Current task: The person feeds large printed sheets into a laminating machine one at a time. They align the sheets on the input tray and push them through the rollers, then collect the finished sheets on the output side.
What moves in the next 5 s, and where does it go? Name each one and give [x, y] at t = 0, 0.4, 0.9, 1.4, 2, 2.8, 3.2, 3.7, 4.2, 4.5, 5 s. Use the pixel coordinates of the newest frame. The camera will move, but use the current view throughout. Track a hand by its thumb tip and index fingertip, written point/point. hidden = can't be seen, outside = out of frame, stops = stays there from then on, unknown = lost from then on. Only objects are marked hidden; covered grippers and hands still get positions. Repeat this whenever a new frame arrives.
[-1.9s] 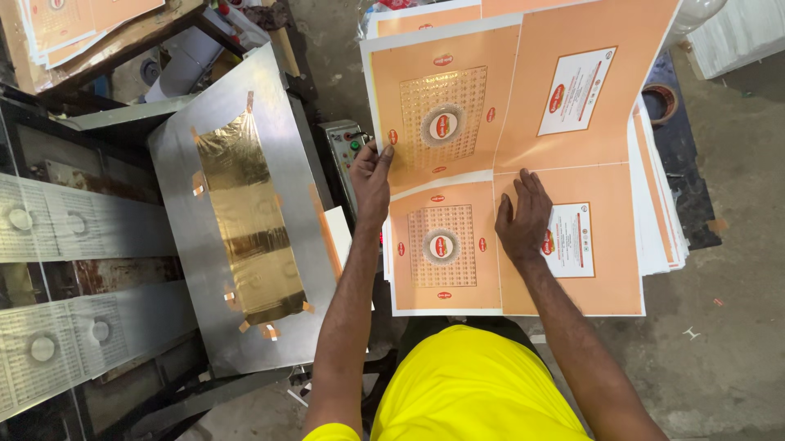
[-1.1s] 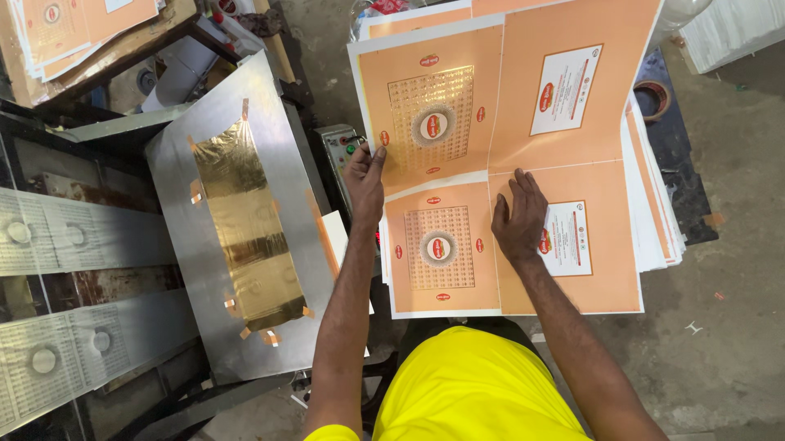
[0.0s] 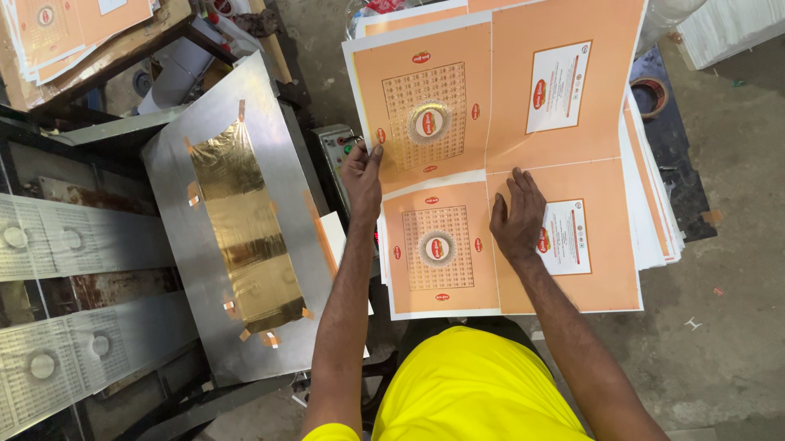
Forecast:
left hand: [378, 147]/[379, 140] [381, 143]/[380, 134] [383, 175]/[376, 163] [385, 187]/[380, 173] [385, 187]/[380, 175] [399, 246]/[388, 230] [396, 280]/[389, 266] [395, 282]/[387, 268] [394, 286]/[385, 270] [392, 285]/[386, 272] [388, 282]/[385, 270]
right hand: [499, 197]/[509, 180] [500, 196]/[511, 179] [498, 195]/[508, 180] [496, 198]/[506, 183] [499, 196]/[508, 180] [502, 194]/[510, 180] [499, 194]/[507, 181] [499, 194]/[506, 181] [495, 198]/[501, 186] [488, 218]/[497, 197] [503, 323]/[494, 299]

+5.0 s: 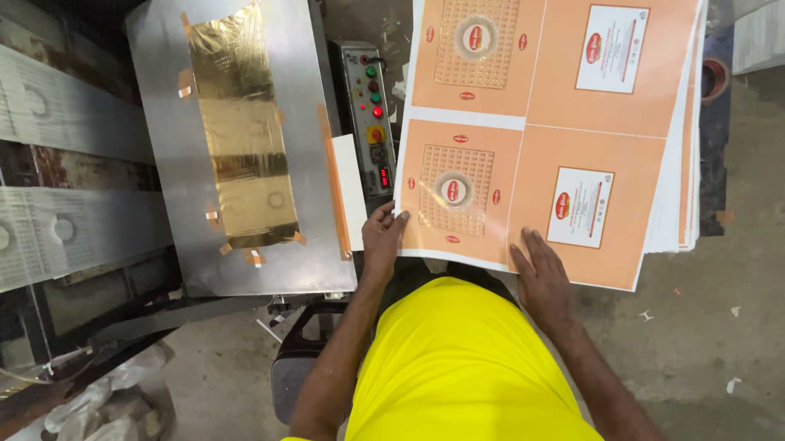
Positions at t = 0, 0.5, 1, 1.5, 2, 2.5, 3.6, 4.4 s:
orange printed sheet with gold foil patterns: [526, 124] [522, 115] [516, 98] [518, 91] [518, 87] [520, 81] [514, 78] [511, 74]
left hand: [405, 213]/[401, 202] [408, 220]/[401, 209] [411, 214]/[400, 200] [417, 214]/[399, 195] [417, 211]/[401, 192] [418, 206]/[402, 187] [422, 213]/[394, 184] [412, 199]/[393, 181]
right hand: [516, 270]/[514, 245] [560, 249]/[549, 233] [555, 237]/[542, 218] [543, 233]/[535, 206] [546, 185]/[556, 168] [558, 168]/[560, 163] [553, 166]/[555, 161] [539, 170]/[546, 157]

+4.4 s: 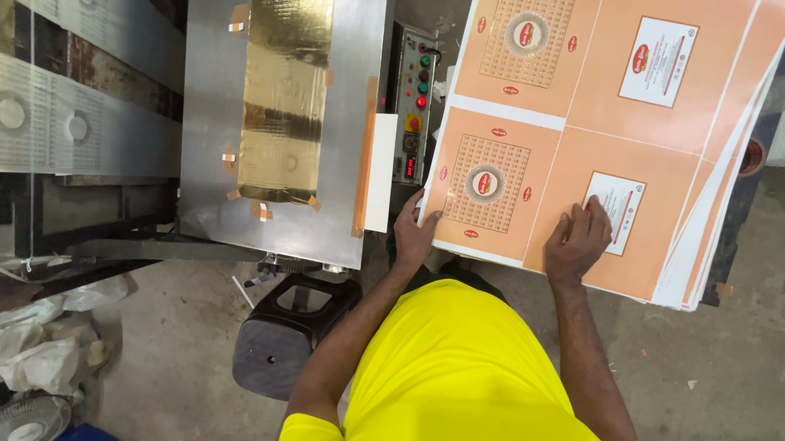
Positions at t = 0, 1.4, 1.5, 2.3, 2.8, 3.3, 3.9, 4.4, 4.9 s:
orange printed sheet with gold foil patterns: [565, 124] [485, 93] [484, 91] [479, 91] [484, 91] [465, 81] [300, 57] [258, 78] [252, 87]
left hand: [439, 212]/[424, 190] [362, 173]/[361, 162] [359, 172]/[358, 161] [357, 176]/[355, 165] [363, 175]/[356, 158] [343, 178]/[337, 164] [239, 160]/[236, 162] [217, 178]/[208, 177] [211, 187]/[205, 185]
right hand: [565, 217]/[575, 207] [545, 214]/[596, 207] [543, 220]/[594, 213] [559, 213]/[604, 214] [584, 202]/[601, 207] [555, 199]/[566, 192] [408, 127]/[416, 122] [368, 141]/[382, 140] [360, 169]/[372, 158]

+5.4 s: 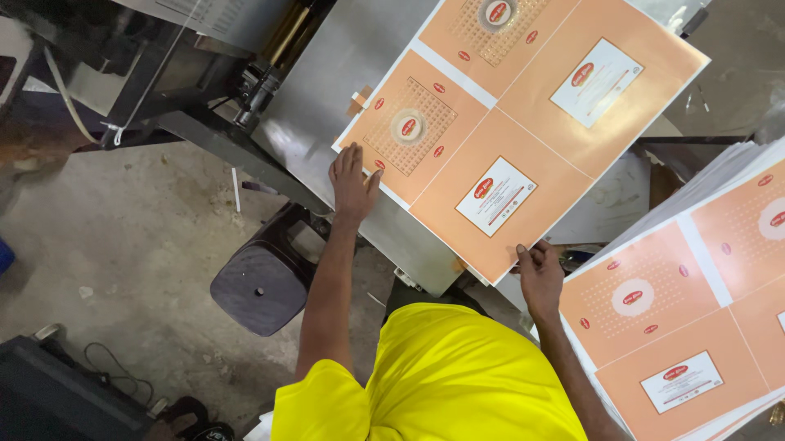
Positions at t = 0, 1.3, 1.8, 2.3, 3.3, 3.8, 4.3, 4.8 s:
orange printed sheet with gold foil patterns: [495, 107] [605, 199] [579, 219] [592, 231] [633, 256] [633, 256] [610, 225] [632, 212]
left hand: [381, 171]/[359, 145] [435, 255]/[402, 244] [444, 270]/[433, 261] [450, 275]/[409, 264] [593, 408]/[599, 396] [612, 391]/[626, 385] [669, 332]/[694, 322] [677, 326]/[698, 315]
right hand: [521, 249]/[529, 240] [679, 326]/[688, 313] [626, 319]/[619, 320] [657, 343]/[663, 339] [582, 417]/[579, 404] [587, 388]/[576, 373] [782, 332]/outside outside

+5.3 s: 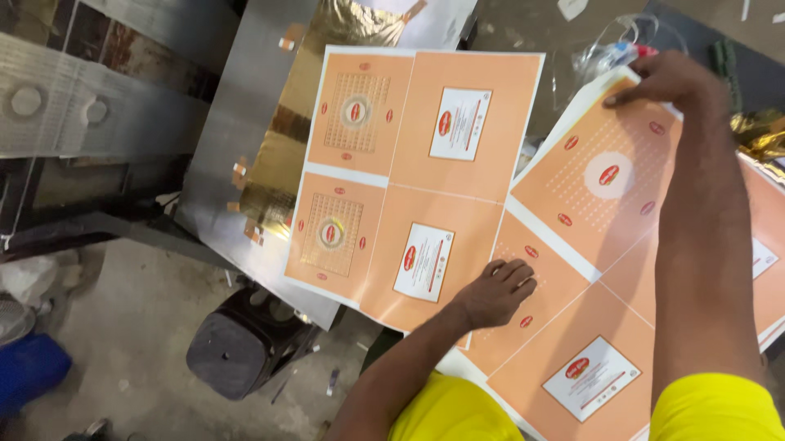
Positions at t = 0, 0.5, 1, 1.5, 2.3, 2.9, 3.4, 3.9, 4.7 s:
orange printed sheet with gold foil patterns: [389, 183] [389, 184] [389, 183] [389, 184] [388, 189] [380, 197] [370, 219] [368, 219] [359, 211]
left hand: [515, 301]/[531, 283] [515, 302]/[530, 284] [515, 301]/[531, 284] [516, 302]/[531, 284] [514, 302]/[530, 287] [512, 307]/[528, 289] [466, 322]/[475, 315] [328, 340]/[324, 329] [321, 321]/[318, 297]
right hand: [591, 108]/[608, 83] [562, 148]/[607, 99] [558, 96]/[613, 63] [589, 47]/[620, 43] [615, 79]/[622, 57] [555, 314]/[570, 306] [531, 334]/[544, 327] [527, 333]/[538, 329] [449, 316]/[476, 313]

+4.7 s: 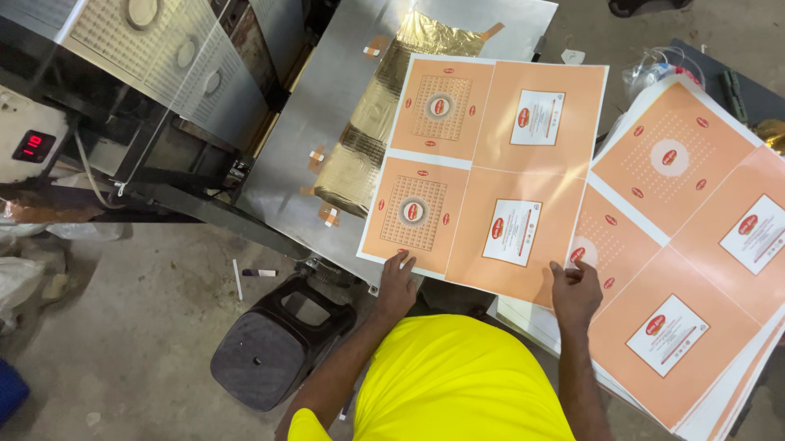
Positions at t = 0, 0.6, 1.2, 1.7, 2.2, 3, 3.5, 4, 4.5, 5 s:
right hand: [553, 263]/[575, 261] [554, 261]/[558, 263] stops

